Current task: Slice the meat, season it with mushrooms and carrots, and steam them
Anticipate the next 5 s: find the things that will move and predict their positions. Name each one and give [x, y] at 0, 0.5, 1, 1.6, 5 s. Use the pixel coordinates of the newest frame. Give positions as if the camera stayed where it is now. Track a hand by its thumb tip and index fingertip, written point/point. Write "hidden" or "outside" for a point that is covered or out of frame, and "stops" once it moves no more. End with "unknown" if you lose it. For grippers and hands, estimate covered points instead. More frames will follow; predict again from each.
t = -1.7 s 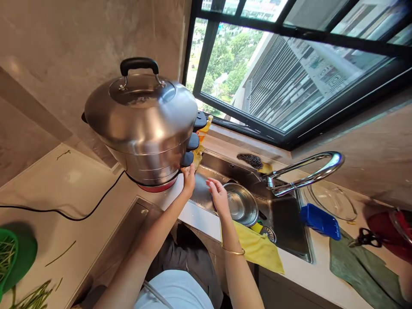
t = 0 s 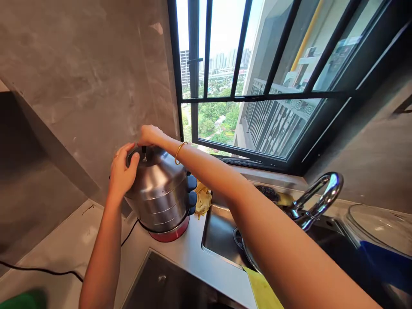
stainless steel bowl: [248, 251] [248, 251] [248, 251] [248, 251] [260, 249]
domed steel steamer lid: [153, 169] [148, 164] [140, 168] hidden hidden
yellow-green dish cloth: [261, 290] [261, 290] [261, 290] outside outside
yellow and green sponge: [300, 288] [300, 288] [300, 288] [300, 288] [260, 244]
left hand: [136, 152]/[134, 142] [111, 181]/[108, 173] [144, 236]/[144, 230] outside [239, 233]/[238, 238]

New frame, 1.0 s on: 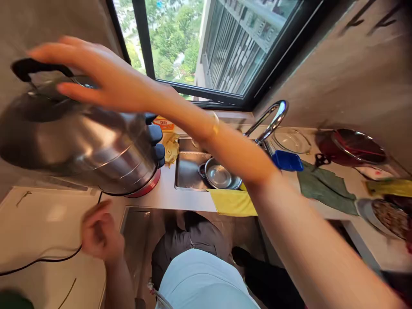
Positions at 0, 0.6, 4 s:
yellow-green dish cloth: [233, 203] [241, 203] [235, 210]
yellow and green sponge: [245, 186] [245, 186] [223, 169]
left hand: [109, 210]/[106, 204] [235, 222]/[240, 218] [208, 166]/[207, 170]

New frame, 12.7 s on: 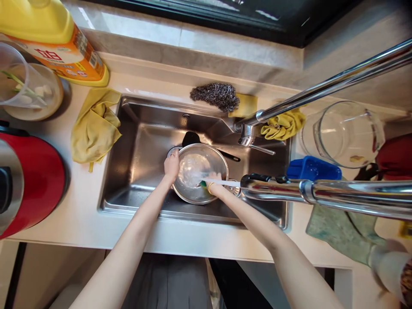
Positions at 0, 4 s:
stainless steel bowl: [198, 173] [63, 63]
yellow and green sponge: [205, 185] [195, 191]
left hand: [176, 158]/[178, 149] outside
right hand: [201, 176]/[203, 176] [123, 109]/[134, 85]

